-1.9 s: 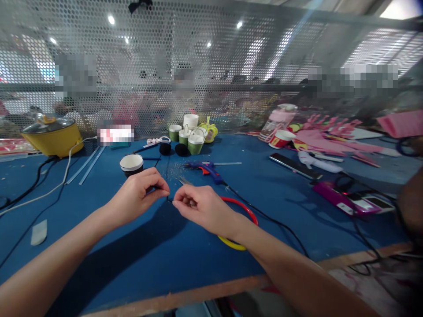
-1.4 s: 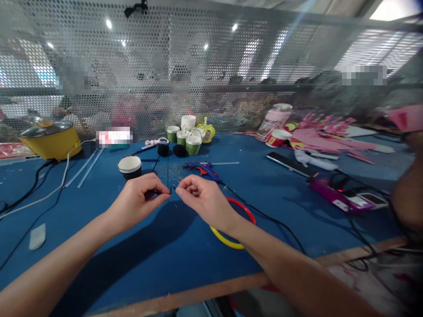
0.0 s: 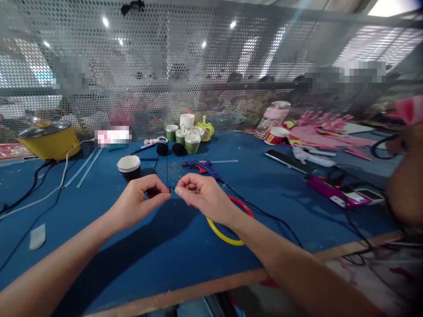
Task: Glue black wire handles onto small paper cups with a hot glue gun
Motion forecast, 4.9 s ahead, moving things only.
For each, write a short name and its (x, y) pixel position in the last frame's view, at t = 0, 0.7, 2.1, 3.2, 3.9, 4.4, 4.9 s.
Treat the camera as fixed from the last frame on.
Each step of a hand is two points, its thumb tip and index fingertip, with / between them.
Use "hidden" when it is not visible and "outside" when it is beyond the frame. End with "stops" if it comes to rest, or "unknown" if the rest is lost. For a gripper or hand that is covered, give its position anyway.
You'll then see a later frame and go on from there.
thin metal wire: (173, 188) (173, 189) (171, 201) (175, 189) (174, 190) (171, 201) (175, 198)
black yarn ball: (163, 149) (163, 149) (160, 150) (160, 150) (154, 153) stops
left hand: (168, 193)/(165, 198) (168, 193)/(166, 198) (167, 193)/(168, 200) (168, 195)/(169, 201) (169, 197)/(169, 203) (168, 195)/(168, 200) (170, 197)/(173, 202)
right hand: (175, 189)/(179, 194) (176, 191)/(179, 194) (175, 203)/(177, 208) (178, 190)/(180, 193) (178, 191)/(179, 194) (178, 205)/(176, 209) (180, 198)/(178, 200)

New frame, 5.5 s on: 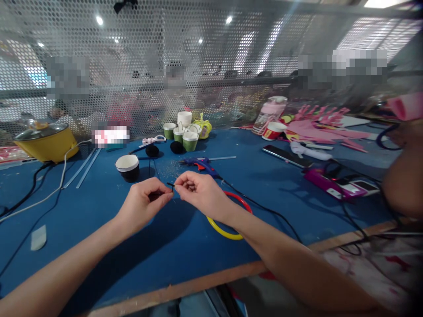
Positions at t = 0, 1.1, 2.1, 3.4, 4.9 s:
thin metal wire: (172, 185) (171, 196) (170, 193) (173, 184) (171, 183)
left hand: (171, 194)/(170, 198) (166, 191)/(169, 196) (165, 190)/(168, 194) (174, 195)/(173, 200) (168, 183)/(167, 184)
right hand: (176, 187)/(176, 189) (175, 198)/(173, 201) (174, 193)/(171, 198) (179, 183)/(178, 190) (175, 186)/(174, 186)

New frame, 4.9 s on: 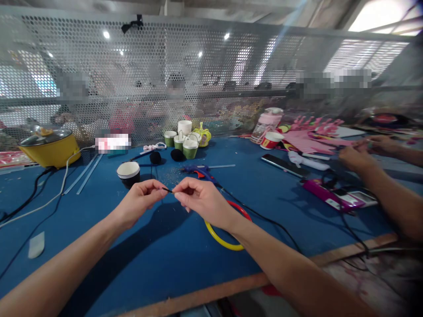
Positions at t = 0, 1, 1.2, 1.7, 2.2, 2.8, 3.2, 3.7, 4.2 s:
thin metal wire: (171, 191) (173, 188) (171, 189) (178, 216) (170, 244) (162, 252) (161, 251) (160, 237) (161, 223)
left hand: (168, 191)/(167, 192) (173, 189)/(170, 192) (172, 191)/(170, 195) (172, 192)/(164, 197) (177, 215)/(172, 215) (177, 219)/(170, 218) (175, 218)/(169, 217) (173, 209)/(169, 214) (170, 199)/(165, 202)
right hand: (175, 194)/(174, 194) (178, 189)/(176, 193) (177, 190)/(175, 196) (171, 197)/(169, 187) (166, 205)/(173, 209) (166, 204)/(174, 208) (166, 204)/(173, 207) (169, 199)/(178, 204) (161, 185)/(170, 194)

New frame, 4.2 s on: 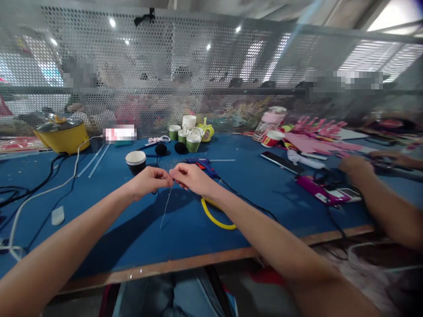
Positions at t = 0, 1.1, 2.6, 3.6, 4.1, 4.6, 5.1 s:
left hand: (175, 183)/(170, 186) (173, 185)/(168, 192) (173, 186)/(167, 192) (168, 182)/(163, 188) (168, 184)/(160, 190) stops
right hand: (168, 170)/(175, 179) (172, 174)/(167, 182) (173, 172)/(168, 183) (162, 174)/(167, 180) (161, 179)/(167, 183) (163, 175)/(167, 183) (160, 179)/(170, 185)

